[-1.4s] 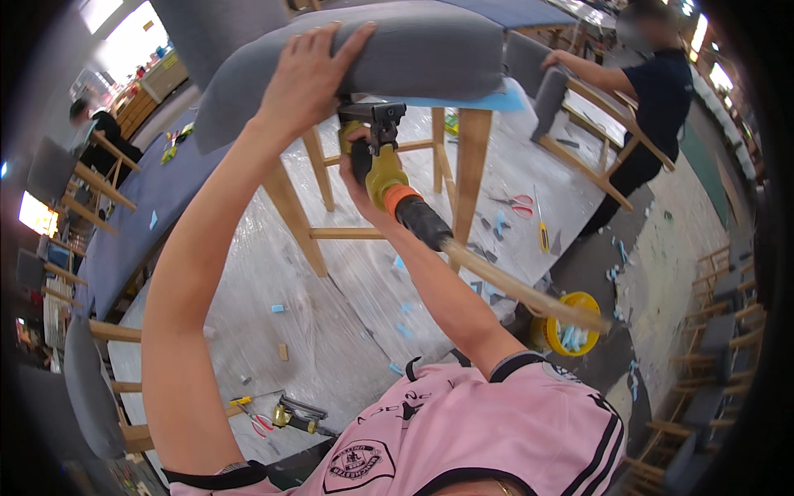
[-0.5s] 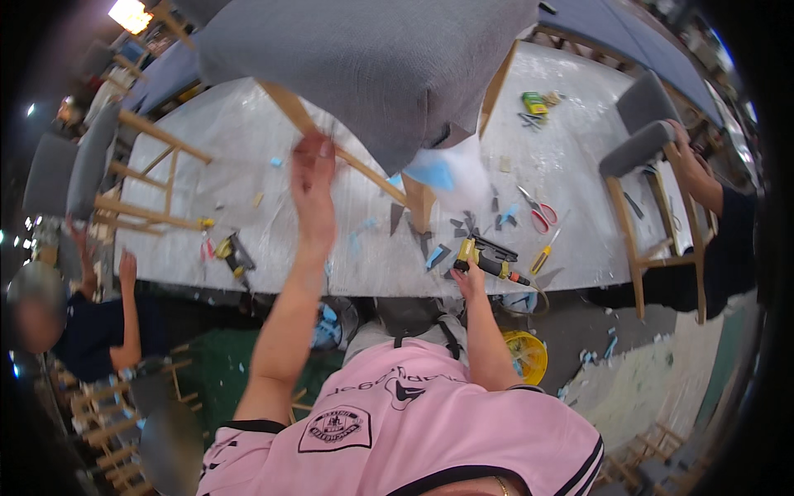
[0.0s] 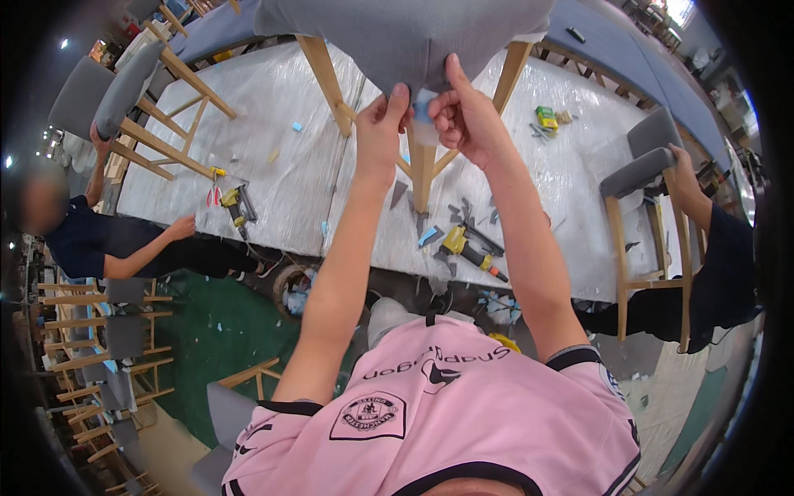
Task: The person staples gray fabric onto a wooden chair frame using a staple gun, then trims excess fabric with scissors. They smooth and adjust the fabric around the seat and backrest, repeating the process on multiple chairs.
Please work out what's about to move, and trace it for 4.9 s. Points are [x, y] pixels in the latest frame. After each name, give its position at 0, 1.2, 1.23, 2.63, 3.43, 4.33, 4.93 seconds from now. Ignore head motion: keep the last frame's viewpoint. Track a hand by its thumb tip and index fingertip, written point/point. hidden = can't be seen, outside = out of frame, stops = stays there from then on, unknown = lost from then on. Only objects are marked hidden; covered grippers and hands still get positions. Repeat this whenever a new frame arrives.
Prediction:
gray upholstered wooden chair: [409, 56] [413, 43] [413, 43] [389, 45] [395, 39] [411, 35] [403, 37]
left hand: [402, 87]/[412, 113] [422, 99]/[411, 90] [428, 95]/[414, 86] [447, 95]/[436, 88] [455, 106]/[445, 96] [449, 99]/[438, 86] [385, 108]/[370, 106]
right hand: [455, 67]/[437, 109] [445, 117]/[439, 155] [444, 115]/[439, 153] [401, 50]/outside [263, 61]/[294, 12] [451, 133]/[459, 140] [451, 255]/[453, 252]

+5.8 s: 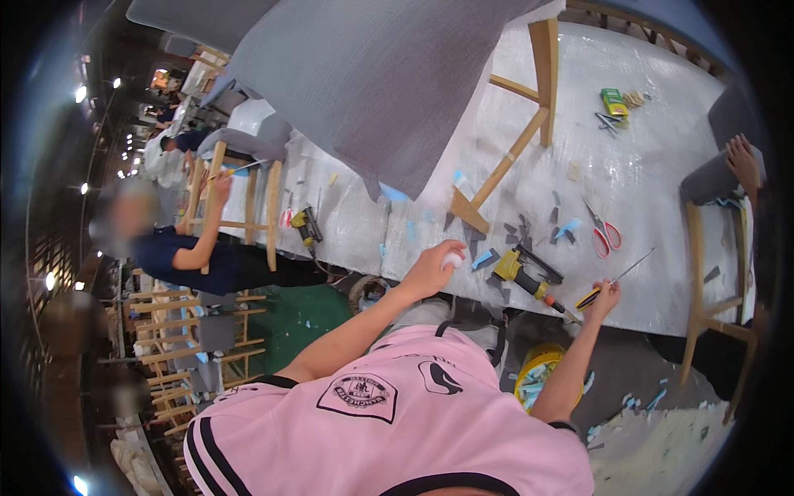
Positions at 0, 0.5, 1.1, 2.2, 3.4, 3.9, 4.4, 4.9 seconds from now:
gray upholstered wooden chair: [378, 87] [378, 87] [378, 87] [319, 67] [342, 37] [341, 50] [355, 51] [353, 55]
long yellow-handled screwdriver: [610, 283] [453, 290] [468, 332] [421, 214] [404, 174] [400, 183] [378, 184] [378, 185]
wad of white padding fiber: [452, 260] [439, 283] [491, 317] [424, 168] hidden hidden hidden hidden
left hand: [458, 259]/[462, 251] [432, 275]/[444, 268] [402, 187]/[395, 172] [372, 171]/[377, 149] [381, 154]/[407, 140] [384, 154]/[413, 143] [374, 153]/[405, 151] [372, 158]/[406, 155]
right hand: [598, 281]/[607, 276] [430, 281]/[428, 282] [485, 318]/[498, 314] [414, 200]/[429, 205] [411, 168]/[401, 177] [412, 173]/[402, 182] [393, 168]/[385, 178] [389, 179]/[383, 188]

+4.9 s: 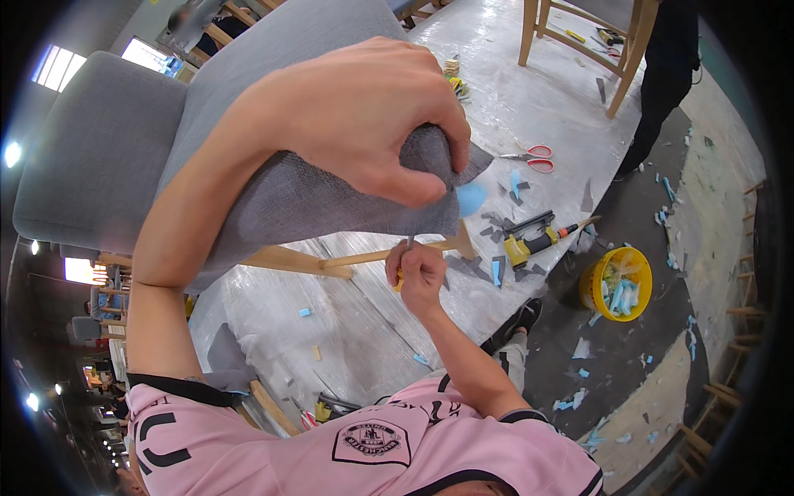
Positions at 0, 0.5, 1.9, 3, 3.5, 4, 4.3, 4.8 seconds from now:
gray upholstered wooden chair: [273, 167] [266, 171] [265, 158] [253, 157] [331, 132] [347, 132] stops
long yellow-handled screwdriver: [407, 254] [398, 254] [369, 255] [566, 210] [494, 201] [493, 178] [521, 196] [479, 141]
wad of white padding fiber: hidden hidden hidden hidden hidden [472, 224] [521, 211] [453, 178]
left hand: [418, 185]/[442, 159] [415, 179]/[441, 159] [411, 183]/[441, 159] [518, 144]/[501, 132] [442, 170]/[344, 155] [437, 181]/[335, 158] [458, 195]/[438, 144] [471, 177]/[458, 170]
right hand: [403, 250]/[396, 273] [397, 238]/[392, 267] [379, 245]/[362, 267] [562, 209]/[562, 227] [456, 194]/[449, 190] [476, 210]/[491, 222] [517, 209]/[519, 216] [454, 154]/[449, 171]

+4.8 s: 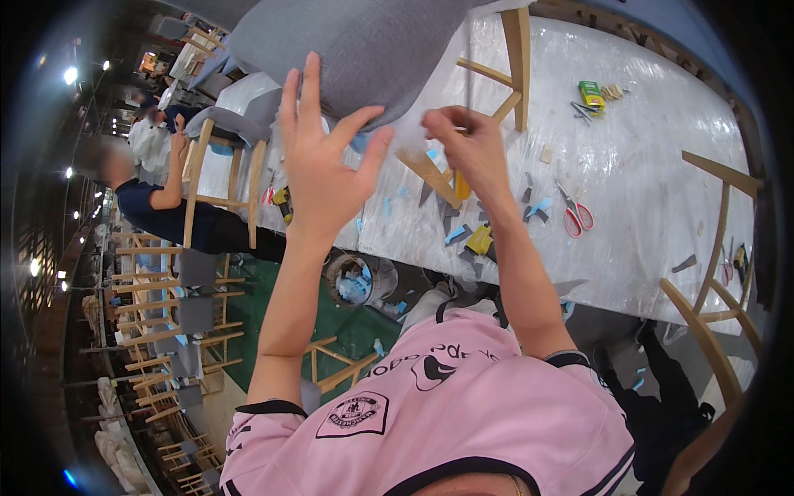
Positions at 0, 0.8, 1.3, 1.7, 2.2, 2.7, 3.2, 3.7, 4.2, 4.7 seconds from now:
gray upholstered wooden chair: [366, 50] [363, 53] [359, 50] [359, 59] [365, 56] [368, 58] [386, 55] [398, 47] [378, 43] [375, 35]
long yellow-handled screwdriver: [465, 130] [419, 123] [436, 117] [461, 105] [442, 127] [434, 122] [432, 100] [456, 76] [511, 191] [512, 187]
wad of white padding fiber: [412, 131] [386, 133] [388, 126] [395, 127] hidden hidden hidden hidden hidden hidden
left hand: [382, 136]/[378, 124] [381, 114]/[371, 109] [370, 99]/[364, 98] [370, 99]/[362, 99] [371, 110]/[358, 97] [380, 88]/[317, 56] [384, 98]/[319, 61] [383, 87]/[318, 54] [383, 104]/[291, 86] [354, 120]/[376, 138]
right hand: [424, 119]/[425, 126] [384, 125]/[385, 132] [403, 102]/[400, 94] [454, 122]/[451, 127] [452, 137]/[449, 143] [440, 125]/[438, 143] [426, 108]/[444, 120] [429, 109]/[441, 115] [512, 192]/[514, 204] [414, 122]/[409, 150]

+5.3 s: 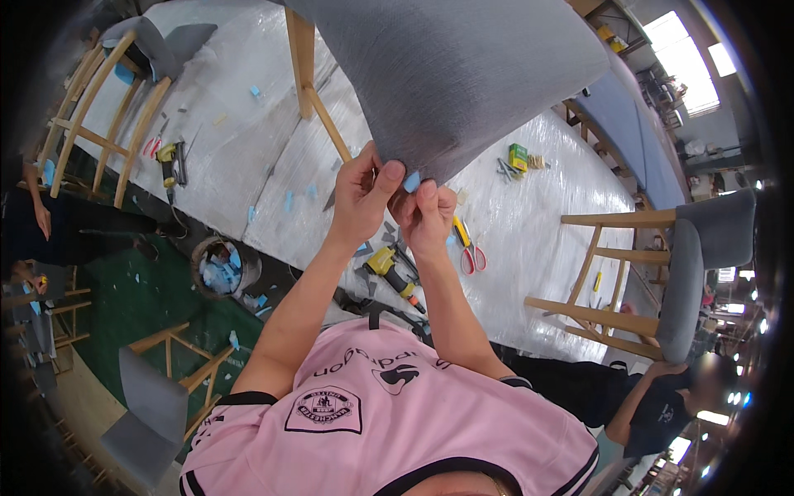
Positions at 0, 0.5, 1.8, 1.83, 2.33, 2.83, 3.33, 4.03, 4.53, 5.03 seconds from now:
gray upholstered wooden chair: [453, 74] [436, 57] [397, 25] [396, 25] [412, 20] [396, 16] [408, 31] [450, 81] [448, 113] [453, 104]
left hand: [397, 165]/[388, 180] [446, 168]/[435, 112] [457, 192]/[446, 119] [455, 193]/[444, 119] [446, 174]/[434, 106] [430, 149]/[438, 96] [406, 145]/[419, 116] [404, 139]/[412, 154] [393, 149]/[404, 165] [430, 152]/[407, 97]
right hand: [428, 184]/[403, 205] [426, 177]/[407, 202] [542, 29]/[562, 33] [527, 28]/[549, 29] [392, 54]/[481, 28] [218, 50]/[228, 43] [441, 160]/[411, 188] [437, 161]/[406, 188] [424, 168]/[403, 200] [424, 151]/[402, 182]

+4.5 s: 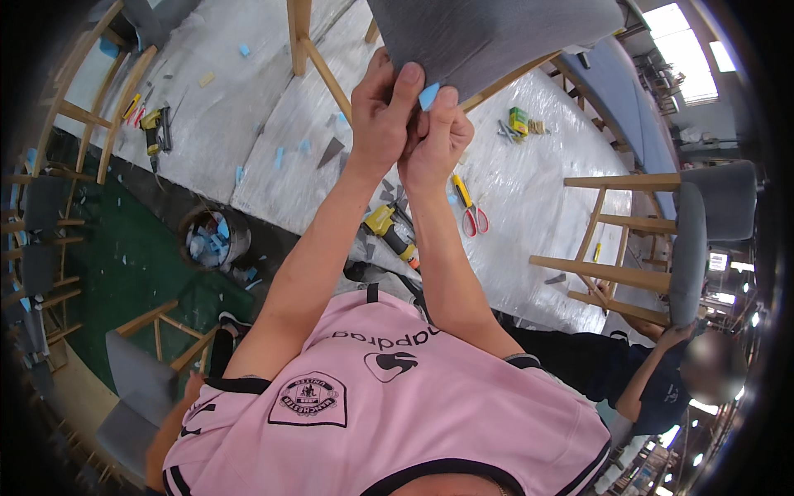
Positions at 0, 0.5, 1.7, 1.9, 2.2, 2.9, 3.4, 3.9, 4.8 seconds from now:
gray upholstered wooden chair: [471, 37] [477, 28] outside outside outside outside outside outside outside
small flat wooden block: [469, 157] [469, 157] hidden hidden [464, 159] [507, 147] [489, 63] [486, 54] hidden
left hand: [411, 68]/[421, 91] [456, 68]/[426, 19] [461, 79]/[411, 22] [438, 82]/[377, 30] [445, 75]/[385, 25] [435, 64]/[391, 22] [452, 57]/[420, 18] [449, 59]/[412, 15] [415, 63]/[394, 23]
right hand: [444, 93]/[417, 132] [442, 79]/[415, 112] [466, 154]/[472, 159] [447, 152]/[456, 158] [466, 150]/[475, 157] [500, 161]/[487, 153] [483, 77]/[499, 75] [478, 68]/[498, 74] [446, 123]/[437, 117]

